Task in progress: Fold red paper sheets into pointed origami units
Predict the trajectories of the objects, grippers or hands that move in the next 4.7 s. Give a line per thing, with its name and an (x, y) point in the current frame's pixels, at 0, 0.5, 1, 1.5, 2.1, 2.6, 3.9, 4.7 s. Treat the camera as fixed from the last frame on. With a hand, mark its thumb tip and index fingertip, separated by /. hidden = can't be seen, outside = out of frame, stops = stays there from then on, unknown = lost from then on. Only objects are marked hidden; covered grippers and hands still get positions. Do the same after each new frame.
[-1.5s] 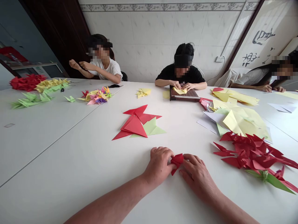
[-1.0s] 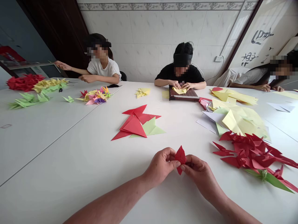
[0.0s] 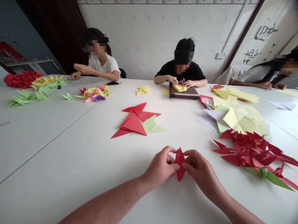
small red origami unit: (180, 164) (179, 164) (179, 165) (177, 159) (177, 159) (176, 160) (176, 157) (176, 161)
left hand: (180, 165)/(178, 156) (179, 166)/(176, 159) (177, 167)/(173, 164) (176, 160)/(177, 154) (171, 156)/(176, 160) (169, 156)/(171, 162) (164, 179)/(179, 173) (175, 166)/(171, 162)
right hand: (184, 162)/(183, 159) (184, 165)/(185, 162) (182, 166)/(185, 167) (182, 161)/(182, 164) (183, 160)/(187, 164) (183, 159)/(183, 164) (190, 175)/(179, 168) (193, 177)/(179, 167)

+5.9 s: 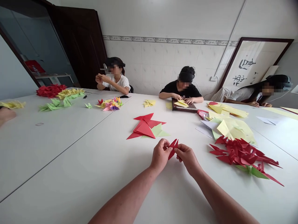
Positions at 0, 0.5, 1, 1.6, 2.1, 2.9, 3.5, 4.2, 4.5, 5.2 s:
small red origami unit: (173, 149) (174, 147) (174, 147) (175, 150) (176, 151) (177, 153) (178, 154) (178, 155) (179, 153) (182, 156)
left hand: (170, 148)/(170, 146) (170, 146)/(172, 144) (173, 146)/(173, 146) (175, 146)/(173, 147) (175, 146)/(175, 148) (174, 147)/(171, 149) (175, 147)/(172, 148) (176, 147)/(173, 148) (174, 145)/(176, 142) (174, 146)/(176, 147)
right hand: (174, 148)/(173, 151) (175, 149)/(177, 152) (177, 150)/(176, 152) (178, 147)/(178, 150) (179, 149)/(177, 151) (178, 148)/(176, 150) (178, 148)/(176, 152) (178, 149)/(177, 152) (178, 146)/(179, 151) (178, 147)/(179, 154)

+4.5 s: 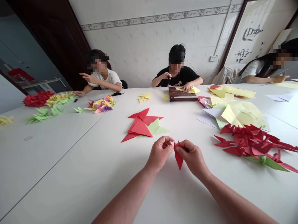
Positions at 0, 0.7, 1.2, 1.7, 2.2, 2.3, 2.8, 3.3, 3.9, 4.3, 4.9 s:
small red origami unit: (179, 156) (182, 159) (182, 159) (182, 157) (181, 157) (181, 157) (179, 158) (177, 158) (178, 154) (173, 152) (173, 150)
left hand: (172, 147)/(174, 143) (171, 148)/(174, 150) (172, 149)/(174, 149) (172, 147)/(177, 148) (171, 147)/(176, 149) (172, 148)/(176, 149) (176, 150)/(174, 150) (171, 148)/(172, 151) (169, 144)/(169, 141) (169, 148)/(171, 148) (168, 147)/(171, 149)
right hand: (176, 147)/(179, 152) (177, 149)/(179, 157) (177, 149)/(180, 156) (178, 147)/(178, 153) (177, 147)/(178, 152) (177, 147)/(178, 151) (175, 148)/(179, 153) (176, 151)/(179, 155) (175, 146)/(177, 151) (175, 147)/(174, 148) (174, 148)/(174, 149)

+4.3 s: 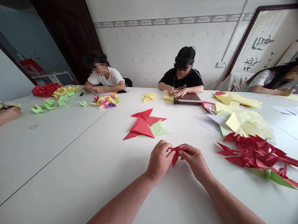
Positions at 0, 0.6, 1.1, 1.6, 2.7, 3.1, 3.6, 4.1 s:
small red origami unit: (176, 156) (175, 153) (177, 154) (176, 155) (175, 158) (175, 158) (174, 159) (175, 162)
right hand: (178, 150)/(177, 151) (176, 151)/(177, 152) (179, 151)/(178, 153) (179, 151)/(176, 154) (178, 153)/(176, 156) stops

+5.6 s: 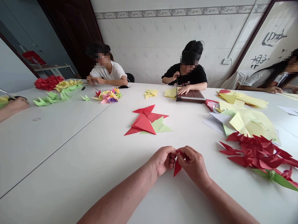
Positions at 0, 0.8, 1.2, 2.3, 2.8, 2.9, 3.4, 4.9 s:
small red origami unit: (178, 164) (181, 165) (183, 163) (178, 159) (179, 158) (179, 158) (180, 159) (180, 156)
left hand: (176, 156)/(173, 155) (176, 156)/(173, 155) (175, 152)/(175, 150) (177, 151)/(174, 151) (177, 149)/(181, 148) (177, 148)/(181, 148) (177, 149)/(181, 149) (176, 148)/(176, 147)
right hand: (181, 154)/(178, 157) (181, 153)/(182, 159) (182, 150)/(184, 156) (180, 151)/(179, 154) (181, 148)/(181, 152) (181, 148)/(181, 152) (181, 148)/(181, 153) (183, 147)/(182, 147)

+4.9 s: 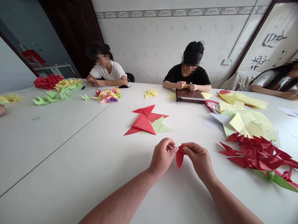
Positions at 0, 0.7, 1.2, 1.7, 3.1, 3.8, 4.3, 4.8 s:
red folded paper triangles: (142, 124) (142, 124) (142, 124) (142, 124) (142, 124) (140, 129) (138, 151) (153, 143)
left hand: (176, 148)/(176, 147) (176, 149)/(175, 149) (176, 150)/(176, 152) (181, 149)/(178, 150) (156, 132)/(154, 125) (142, 127)/(138, 119) (138, 132)/(139, 136) (143, 129)/(143, 128)
right hand: (183, 147)/(182, 147) (180, 149)/(178, 148) (181, 150)/(178, 147) (182, 150)/(177, 148) (215, 141)/(219, 132) (177, 157)/(174, 149) (182, 157)/(177, 153) (165, 155)/(167, 149)

